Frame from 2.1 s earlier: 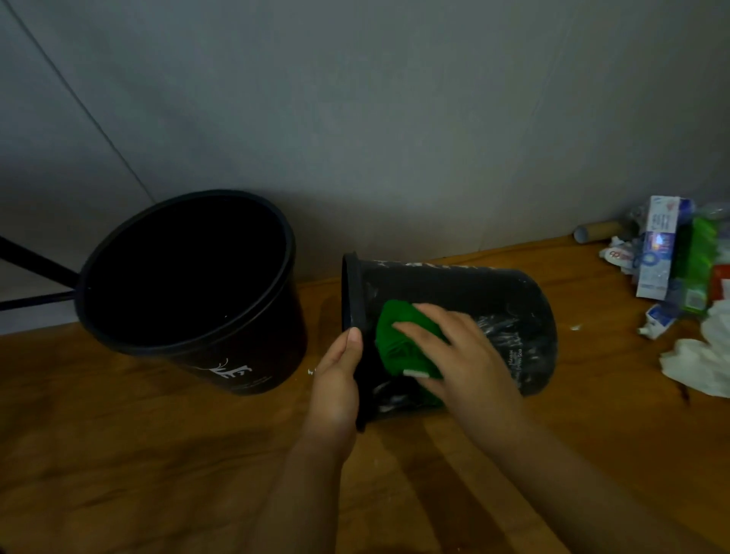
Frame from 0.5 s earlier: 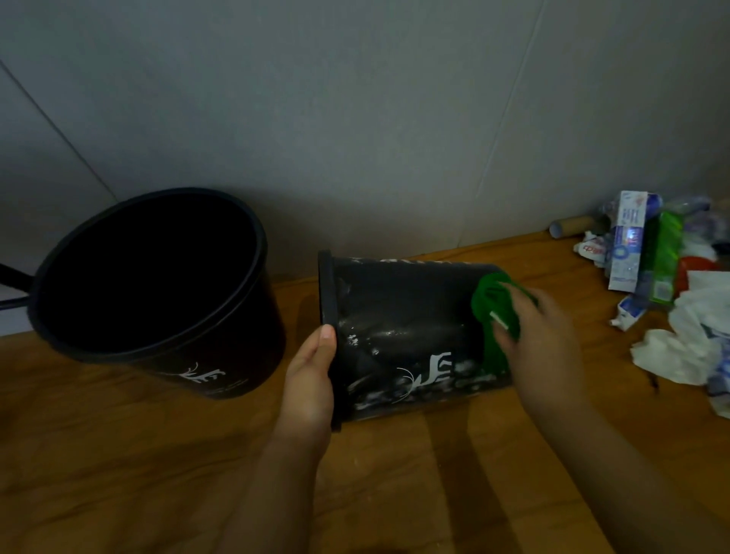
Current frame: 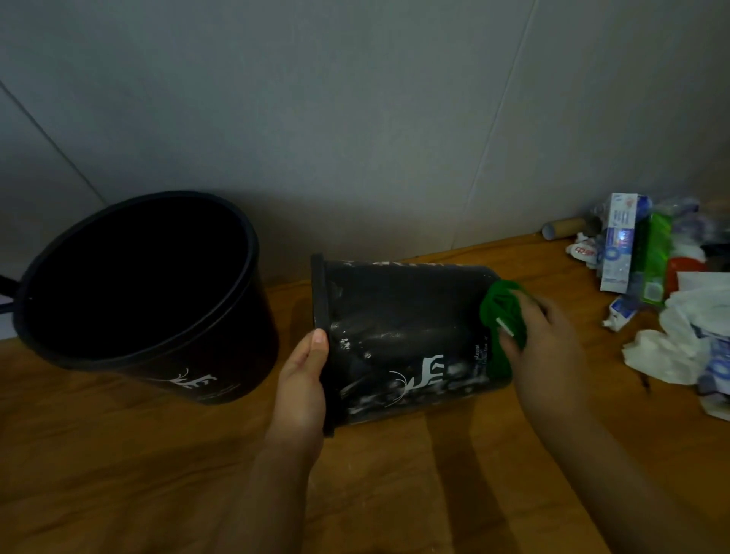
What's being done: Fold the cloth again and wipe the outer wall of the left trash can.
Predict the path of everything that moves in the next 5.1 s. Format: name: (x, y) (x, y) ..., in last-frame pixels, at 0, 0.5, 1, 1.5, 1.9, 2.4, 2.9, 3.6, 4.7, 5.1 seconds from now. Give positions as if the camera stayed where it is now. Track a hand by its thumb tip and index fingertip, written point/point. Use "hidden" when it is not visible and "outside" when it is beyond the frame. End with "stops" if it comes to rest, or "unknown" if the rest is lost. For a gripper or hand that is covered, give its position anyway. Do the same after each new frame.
green cloth: (502, 322) (470, 338) (472, 342) (481, 337) (491, 349) (494, 341) (514, 338) (490, 345) (407, 360) (391, 357)
left hand: (320, 330)/(352, 327) (321, 329)/(352, 326) (321, 324)/(352, 324) (324, 318)/(356, 322) (321, 309)/(352, 311) (316, 307)/(355, 321) stops
right hand: (501, 335)/(514, 292) (467, 365)/(472, 311) (471, 372)/(473, 316) (479, 364)/(485, 311) (489, 381)/(493, 324) (493, 363)/(503, 312) (508, 354)/(525, 307) (487, 370)/(497, 318) (408, 406)/(402, 337) (393, 400)/(386, 332)

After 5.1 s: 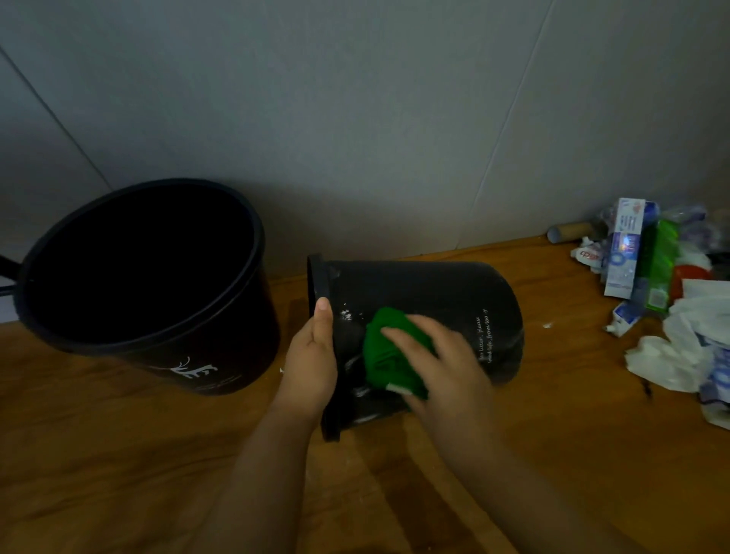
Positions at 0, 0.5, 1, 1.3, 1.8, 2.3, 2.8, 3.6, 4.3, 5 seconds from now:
green cloth: (396, 353) (374, 344) (377, 317) (375, 320) (374, 318) (365, 341) (363, 339) (367, 354) (416, 333) (386, 375)
left hand: (324, 300)/(359, 315) (322, 298)/(361, 315) (316, 308)/(342, 311) (319, 323)/(353, 324) (321, 317)/(353, 319) (319, 321)/(357, 320) (325, 341)/(361, 344) (325, 319)/(364, 328) (328, 316)/(361, 319) (327, 311)/(361, 322)
right hand: (396, 396)/(392, 327) (381, 391)/(365, 321) (375, 330)/(368, 277) (374, 328)/(364, 279) (373, 333)/(358, 282) (367, 357)/(344, 306) (365, 363)/(350, 307) (375, 389)/(355, 329) (417, 358)/(417, 301) (404, 412)/(372, 355)

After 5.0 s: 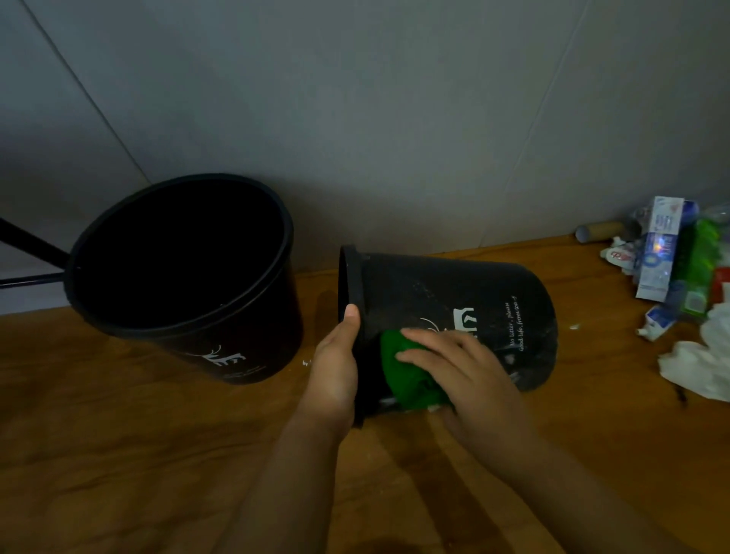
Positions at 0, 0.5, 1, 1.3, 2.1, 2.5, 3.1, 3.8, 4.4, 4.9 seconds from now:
green cloth: (412, 369) (477, 343) (458, 345) (500, 330) (528, 345) (542, 344) (514, 345) (532, 333) (514, 352) (518, 337)
left hand: (354, 304)/(387, 317) (354, 304)/(387, 312) (357, 303)/(388, 310) (357, 303)/(391, 311) (352, 301)/(381, 309) (351, 300)/(381, 307) (352, 295)/(379, 304) (345, 284)/(378, 298) (343, 300)/(373, 308) (344, 295)/(374, 301)
right hand: (428, 406)/(399, 349) (474, 371)/(483, 314) (457, 373)/(459, 315) (493, 348)/(506, 296) (520, 364)/(539, 318) (531, 361)/(558, 318) (513, 366)/(528, 318) (524, 343)/(542, 300) (511, 374)/(518, 323) (519, 360)/(530, 308)

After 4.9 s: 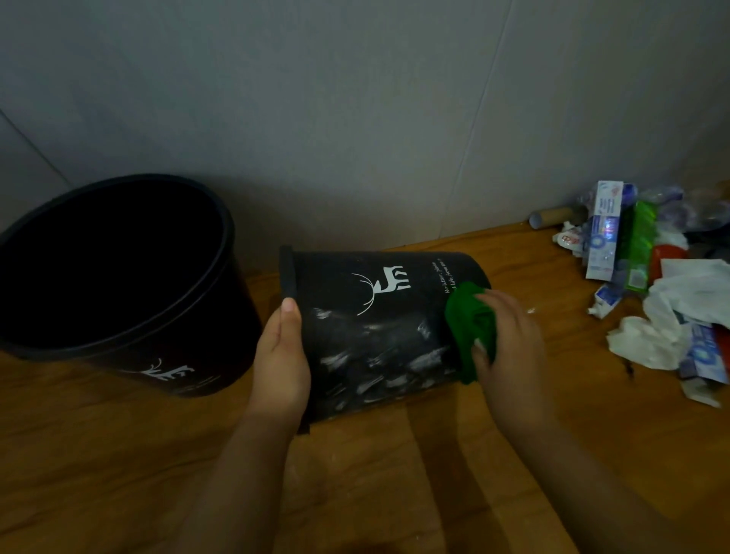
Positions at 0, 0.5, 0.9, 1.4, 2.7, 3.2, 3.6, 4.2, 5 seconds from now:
green cloth: (470, 326) (493, 323) (476, 321) (428, 337) (376, 344) (376, 335) (355, 327) (348, 301) (348, 319)
right hand: (472, 348)/(479, 297) (486, 340)/(505, 297) (472, 339)/(486, 290) (425, 365)/(429, 308) (381, 378)/(366, 315) (384, 370)/(373, 310) (361, 357)/(349, 298) (352, 328)/(345, 271) (349, 329)/(342, 275)

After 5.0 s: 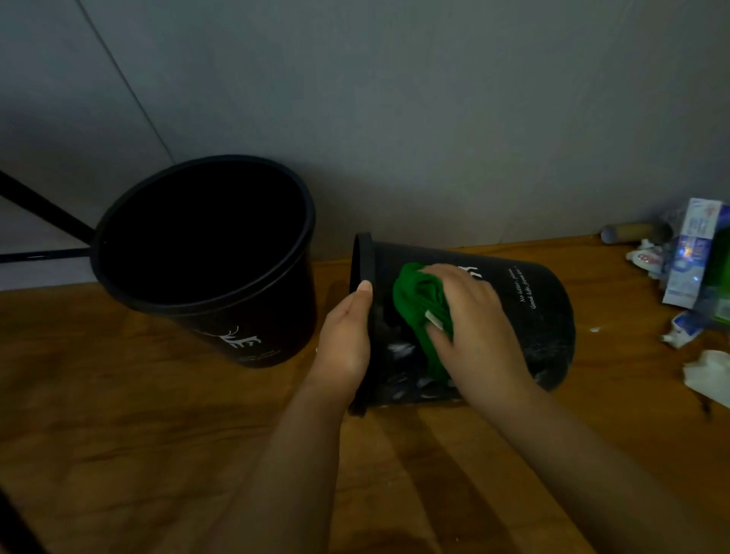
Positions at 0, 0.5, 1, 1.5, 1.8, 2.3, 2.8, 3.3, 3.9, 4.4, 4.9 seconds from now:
green cloth: (422, 311) (417, 314) (401, 350) (430, 350) (406, 348) (443, 345) (496, 335) (489, 334) (527, 343) (572, 345) (557, 343)
left hand: (369, 278)/(398, 292) (365, 276)/(396, 294) (356, 296)/(396, 311) (357, 287)/(394, 300) (356, 291)/(396, 305) (357, 288)/(395, 301) (359, 285)/(392, 296) (360, 284)/(393, 298) (358, 284)/(386, 299) (355, 281)/(383, 297) (357, 277)/(385, 292)
right hand: (421, 321)/(420, 268) (418, 338)/(410, 284) (417, 390)/(392, 328) (444, 390)/(423, 324) (418, 386)/(394, 324) (449, 379)/(441, 314) (492, 366)/(504, 308) (484, 362)/(500, 305) (527, 376)/(539, 318) (562, 366)/(584, 316) (549, 367)/(566, 314)

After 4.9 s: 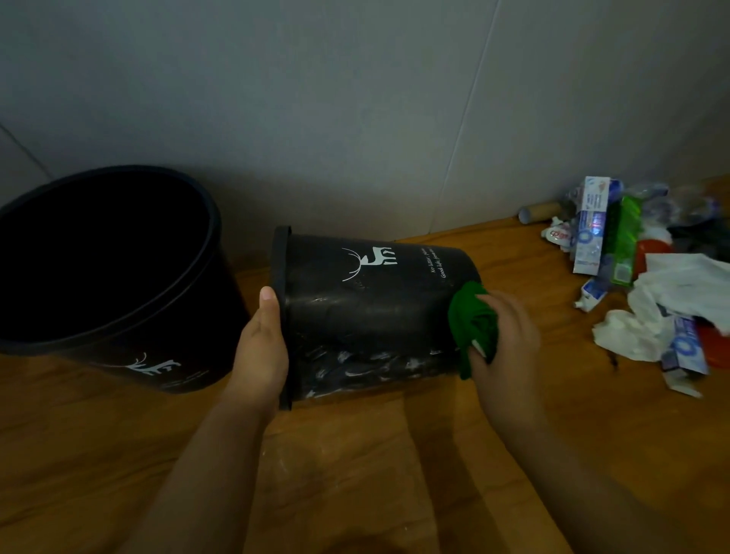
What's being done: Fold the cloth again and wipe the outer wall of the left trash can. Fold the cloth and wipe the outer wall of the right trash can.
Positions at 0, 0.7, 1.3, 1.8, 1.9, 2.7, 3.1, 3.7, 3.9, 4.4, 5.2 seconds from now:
black trash can with deer print: (379, 314) (372, 320) (367, 260) (369, 244) (369, 245) (342, 210) stops
green cloth: (472, 324) (507, 317) (505, 295) (512, 308) (514, 307) (426, 224) (382, 231) (312, 254) (290, 287) (314, 330) (293, 229)
left hand: (267, 285)/(305, 296) (297, 271)/(315, 273) (395, 232)/(387, 257) (416, 282)/(405, 268) (417, 285)/(407, 258) (338, 212)/(377, 187) (251, 209)/(290, 187) (275, 181)/(344, 256) (287, 236)/(327, 236) (300, 302)/(321, 272) (268, 126)/(319, 178)
right hand: (468, 347)/(477, 296) (494, 324)/(510, 287) (496, 284)/(511, 264) (513, 289)/(509, 274) (516, 285)/(513, 272) (512, 148)/(475, 140) (489, 150)/(460, 161) (273, 252)/(217, 181) (263, 300)/(237, 218) (340, 250)/(340, 241) (298, 218)/(284, 150)

